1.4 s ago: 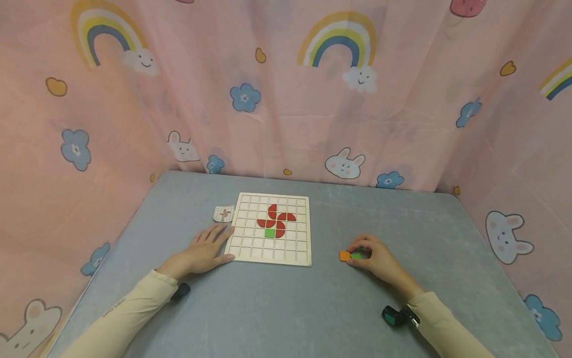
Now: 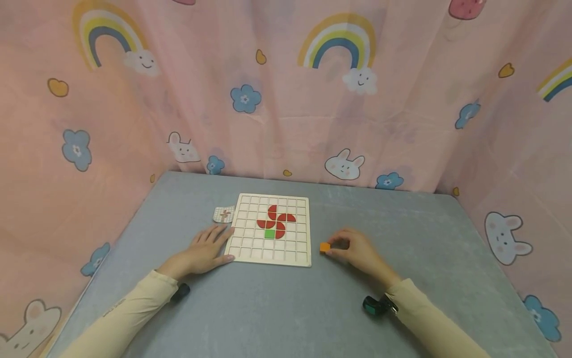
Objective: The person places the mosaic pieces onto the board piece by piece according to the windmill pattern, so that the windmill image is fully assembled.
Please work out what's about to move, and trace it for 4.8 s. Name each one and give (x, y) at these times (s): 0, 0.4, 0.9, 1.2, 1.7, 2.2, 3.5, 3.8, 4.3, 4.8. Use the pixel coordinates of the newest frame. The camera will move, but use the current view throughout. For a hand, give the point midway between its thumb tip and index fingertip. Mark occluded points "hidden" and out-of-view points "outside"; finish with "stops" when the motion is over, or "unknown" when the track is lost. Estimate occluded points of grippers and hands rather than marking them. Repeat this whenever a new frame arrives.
orange square tile: (325, 247) (301, 242) (279, 240) (272, 241) stops
right hand: (334, 247) (310, 243) (288, 242) (282, 241) (279, 243) (279, 242) (279, 243) (282, 241) (301, 235) (333, 237)

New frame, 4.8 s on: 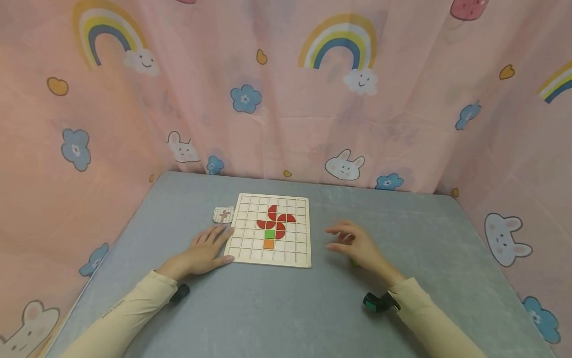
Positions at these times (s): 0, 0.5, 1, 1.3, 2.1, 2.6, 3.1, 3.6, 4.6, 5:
green square tile: (357, 260) (357, 260) (357, 260) (357, 260) (357, 261) (357, 260) (357, 260) (356, 259) (349, 255) (339, 255)
right hand: (333, 238) (356, 243) (366, 252) (365, 256) (365, 259) (365, 259) (365, 259) (365, 258) (358, 256) (347, 256)

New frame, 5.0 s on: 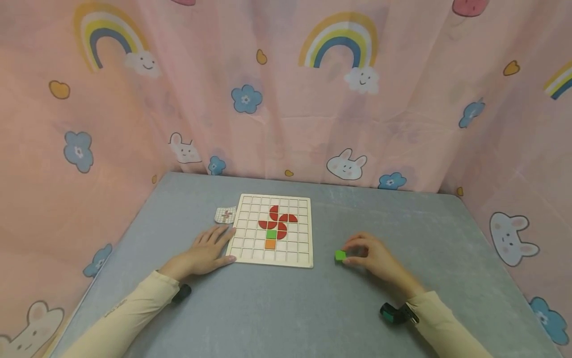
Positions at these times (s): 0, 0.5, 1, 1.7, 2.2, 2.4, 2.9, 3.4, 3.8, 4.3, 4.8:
green square tile: (341, 256) (328, 255) (313, 254) (299, 252) (282, 253) (277, 254) (271, 254) stops
right hand: (349, 256) (337, 255) (321, 254) (307, 252) (291, 253) (286, 253) (282, 254) stops

